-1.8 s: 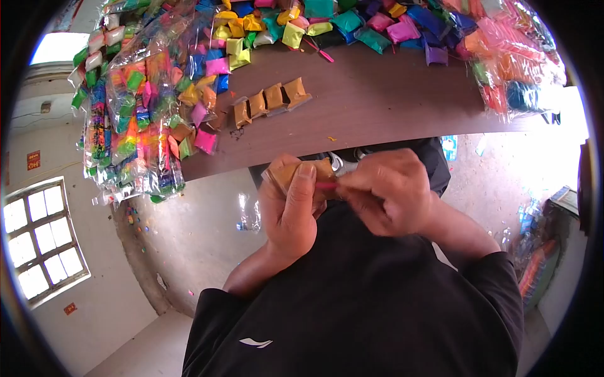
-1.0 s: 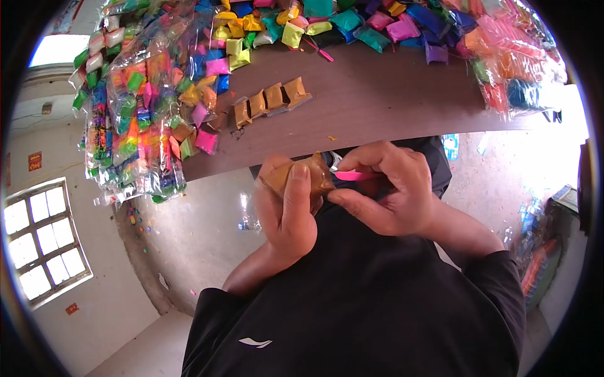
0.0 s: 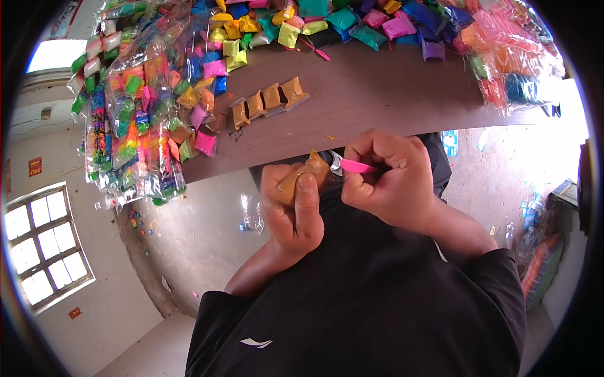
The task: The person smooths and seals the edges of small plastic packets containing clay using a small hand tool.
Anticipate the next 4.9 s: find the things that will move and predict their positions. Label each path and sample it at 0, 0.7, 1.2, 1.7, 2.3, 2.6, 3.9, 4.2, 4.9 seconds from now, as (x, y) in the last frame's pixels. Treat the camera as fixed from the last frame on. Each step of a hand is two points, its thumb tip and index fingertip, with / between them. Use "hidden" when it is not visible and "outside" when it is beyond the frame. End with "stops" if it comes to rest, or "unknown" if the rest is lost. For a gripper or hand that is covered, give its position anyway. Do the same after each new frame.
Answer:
tan clay packet: (304, 179) (313, 183) (317, 180) (317, 174) (316, 168) (314, 169) (320, 164) (319, 170) (324, 165)
pink plastic sculpting tool: (361, 168) (358, 171) (334, 173) (339, 151) (328, 158) (333, 141) (364, 120) (364, 148) (396, 115)
left hand: (309, 180)/(305, 175) (324, 185)/(315, 167) (323, 176)/(317, 161) (321, 165)/(318, 153) (315, 163)/(313, 143) (314, 164)/(311, 145) (323, 170)/(322, 156) (331, 178)/(325, 161) (328, 168)/(328, 156)
right hand: (349, 173)/(357, 167) (343, 179)/(351, 174) (341, 186)/(352, 175) (351, 158)/(359, 156) (338, 162)/(348, 164) (341, 158)/(351, 152) (344, 133)/(348, 147) (341, 163)/(345, 151) (362, 137)/(364, 141)

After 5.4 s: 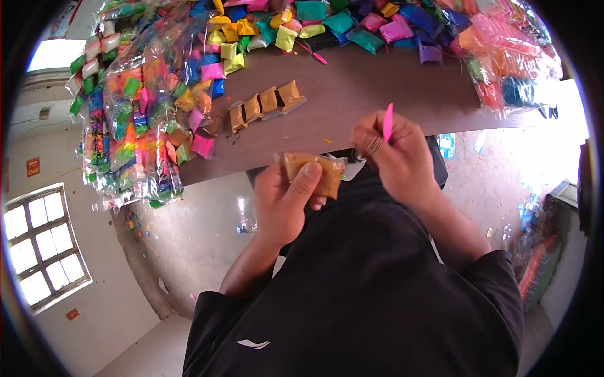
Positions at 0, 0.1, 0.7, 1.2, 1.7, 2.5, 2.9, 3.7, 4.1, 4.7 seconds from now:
tan clay packet: (313, 173) (308, 173) (304, 176) (310, 182) (313, 178) (306, 167) (306, 166) (310, 148) (302, 149) (313, 160)
pink plastic sculpting tool: (388, 126) (406, 118) (376, 196) (390, 179) (397, 150) (377, 141) (364, 159) (358, 150) (352, 141) (318, 159)
left hand: (314, 169)/(322, 163) (306, 167)/(312, 162) (304, 170)/(313, 172) (320, 183)/(318, 173) (329, 183)/(326, 173) (297, 154)/(311, 156) (306, 155)/(317, 154) (314, 152)/(313, 132) (309, 146)/(322, 136) (320, 168)/(328, 153)
right hand: (356, 128)/(360, 149) (373, 118)/(374, 145) (330, 200)/(340, 178) (349, 178)/(350, 166) (357, 169)/(356, 167) (336, 147)/(338, 147) (328, 175)/(333, 150) (325, 161)/(323, 166) (363, 141)/(350, 153) (331, 161)/(337, 156)

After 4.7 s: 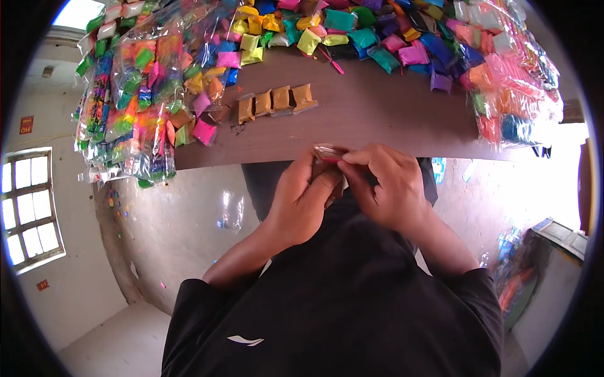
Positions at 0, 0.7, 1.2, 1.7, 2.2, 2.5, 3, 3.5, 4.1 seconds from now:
pink plastic sculpting tool: (335, 160) (337, 149) (348, 149) (334, 164) (333, 167) (336, 160) (341, 156) (359, 160) (365, 135)
left hand: (334, 169)/(343, 157) (331, 167)/(344, 152) (318, 164)/(335, 150) (319, 167)/(338, 142) (321, 173)/(340, 147) (325, 178)/(345, 147) (320, 178)/(340, 147) (328, 179)/(348, 149) (330, 165)/(342, 152)
right hand: (347, 164)/(354, 160) (348, 159)/(353, 155) (358, 157)/(362, 151) (340, 173)/(344, 167) (348, 168)/(350, 163) (345, 173)/(348, 165) (347, 168)/(351, 160) (344, 158)/(350, 153) (371, 142)/(372, 138)

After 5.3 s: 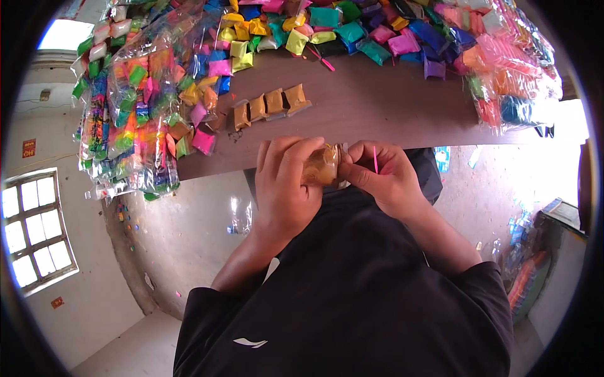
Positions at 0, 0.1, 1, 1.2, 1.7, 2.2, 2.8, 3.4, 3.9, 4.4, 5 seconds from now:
tan clay packet: (319, 166) (318, 165) (320, 148) (322, 150) (323, 148) (321, 148) (322, 147) (324, 141) (325, 142) (312, 143) (319, 148)
pink plastic sculpting tool: (376, 161) (378, 161) (339, 149) (331, 157) (336, 146) (333, 146) (316, 169) (326, 146) (330, 142) (325, 144) (317, 150)
left hand: (308, 169)/(318, 139) (316, 174)/(316, 137) (313, 162)/(318, 139) (308, 160)/(317, 140) (309, 160)/(320, 143) (307, 156)/(317, 178) (301, 151)/(319, 160) (324, 162)/(331, 144) (322, 165)/(329, 148) (318, 156)/(307, 128) (323, 161)/(318, 142)
right hand: (342, 168)/(344, 174) (344, 168)/(344, 173) (343, 161)/(351, 161) (338, 165)/(345, 167) (339, 160)/(348, 162) (337, 161)/(342, 162) (325, 177)/(332, 175) (336, 154)/(344, 157) (340, 148)/(350, 152) (333, 156)/(340, 157) (331, 153)/(340, 148)

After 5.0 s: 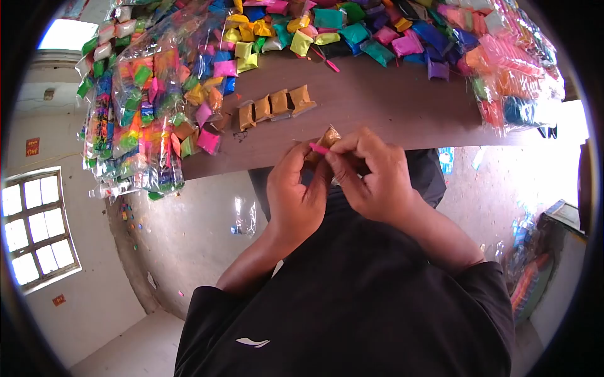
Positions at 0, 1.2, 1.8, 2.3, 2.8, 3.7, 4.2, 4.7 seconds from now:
tan clay packet: (324, 148) (327, 155) (323, 155) (320, 163) (320, 170) (324, 184) (324, 185) (327, 181)
pink plastic sculpting tool: (322, 150) (330, 148) (333, 140) (352, 133) (343, 151) (341, 176) (337, 180) (341, 171)
left hand: (328, 161)/(322, 141) (330, 160)/(325, 143) (321, 158)/(322, 136) (314, 159)/(321, 144) (310, 153)/(325, 148) (319, 160)/(334, 161) (319, 163)/(334, 166) (320, 160)/(332, 165)
right hand: (336, 152)/(344, 147) (343, 158)/(349, 151) (342, 150)/(351, 145) (355, 145)/(362, 141) (354, 157)/(357, 153) (356, 178)/(364, 179) (352, 191)/(364, 190) (353, 178)/(362, 182)

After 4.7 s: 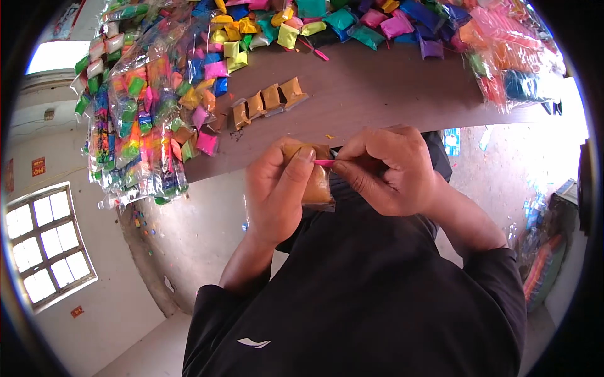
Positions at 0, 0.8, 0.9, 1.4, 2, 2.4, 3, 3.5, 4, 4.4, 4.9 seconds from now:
tan clay packet: (312, 174) (308, 176) (307, 177) (305, 178) (305, 174) (299, 159) (305, 145) (309, 148) (312, 153) (318, 156) (314, 158)
pink plastic sculpting tool: (327, 163) (317, 186) (321, 167) (319, 164) (329, 151) (328, 126) (340, 120) (347, 123) (352, 130) stops
left hand: (303, 153)/(317, 158) (299, 151)/(315, 157) (295, 154)/(312, 158) (294, 154)/(312, 158) (295, 153)/(309, 150) (288, 139)/(304, 135) (284, 136)/(298, 131) (321, 144)/(313, 135) (303, 146)/(305, 135) (317, 163)/(310, 146) (302, 149)/(301, 149)
right hand: (339, 169)/(349, 172) (331, 186)/(343, 181) (334, 171)/(347, 170) (335, 167)/(345, 168) (343, 151)/(354, 152) (336, 150)/(344, 149) (325, 132)/(333, 142) (335, 135)/(338, 142) (339, 140)/(338, 145) (341, 145)/(338, 149) (337, 144)/(334, 148)

